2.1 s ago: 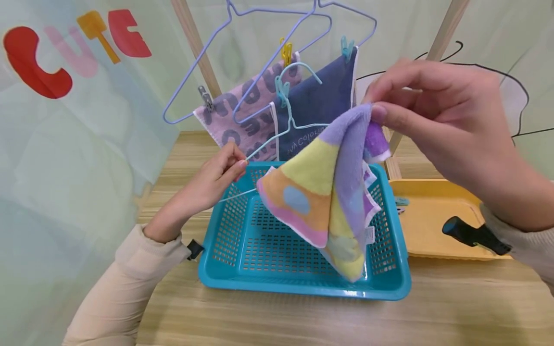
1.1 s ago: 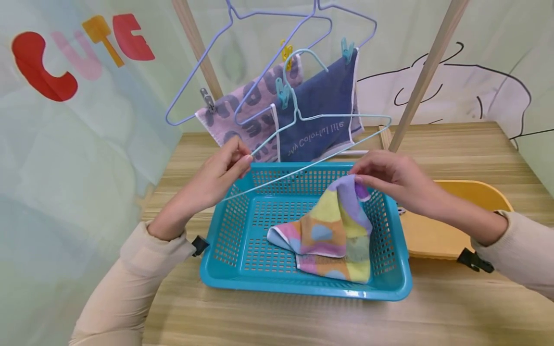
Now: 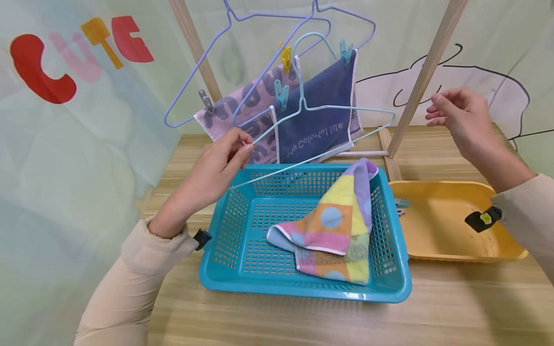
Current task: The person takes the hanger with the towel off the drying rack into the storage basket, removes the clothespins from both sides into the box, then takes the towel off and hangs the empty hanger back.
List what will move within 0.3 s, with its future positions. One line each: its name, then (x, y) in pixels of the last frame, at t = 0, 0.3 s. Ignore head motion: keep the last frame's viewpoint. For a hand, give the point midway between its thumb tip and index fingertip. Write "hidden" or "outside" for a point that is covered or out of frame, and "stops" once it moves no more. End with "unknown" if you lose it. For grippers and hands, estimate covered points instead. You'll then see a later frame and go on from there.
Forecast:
right hand: (418, 99) (424, 72)

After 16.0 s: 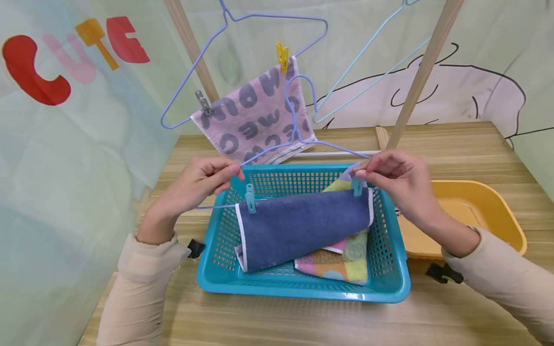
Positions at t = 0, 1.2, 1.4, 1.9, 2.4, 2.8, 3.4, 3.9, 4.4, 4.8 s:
teal clothespin: (357, 184) (405, 227) stops
right hand: (350, 174) (411, 174) (402, 173) (369, 174) (309, 177) (288, 180) (260, 181) (239, 188) (238, 192) (242, 185)

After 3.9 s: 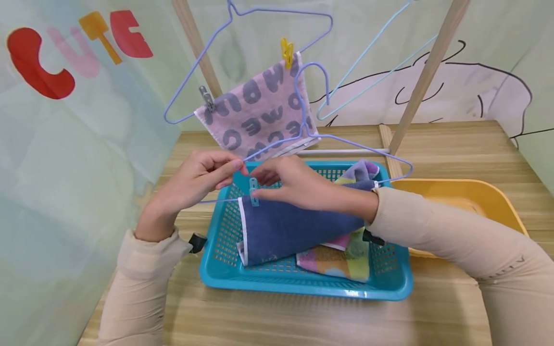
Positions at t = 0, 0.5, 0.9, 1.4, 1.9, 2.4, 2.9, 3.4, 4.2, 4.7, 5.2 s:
navy blue towel: (301, 227) (301, 228) (300, 225) (301, 225) (301, 220) stops
teal clothespin: (255, 191) (254, 195) (255, 189) (277, 190) (315, 191) (368, 182) (416, 180) (437, 238) stops
right hand: (242, 185) (241, 189) (245, 182) (264, 188) (301, 190) (353, 179) (400, 177) (410, 189) (361, 184) (323, 181) (306, 189)

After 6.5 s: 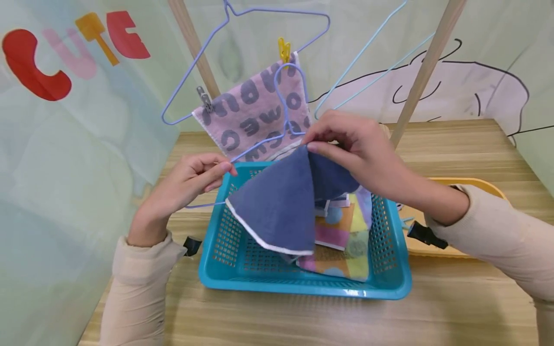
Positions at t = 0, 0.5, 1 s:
navy blue towel: (293, 195) (308, 175) hidden
right hand: (298, 147) (320, 117) unknown

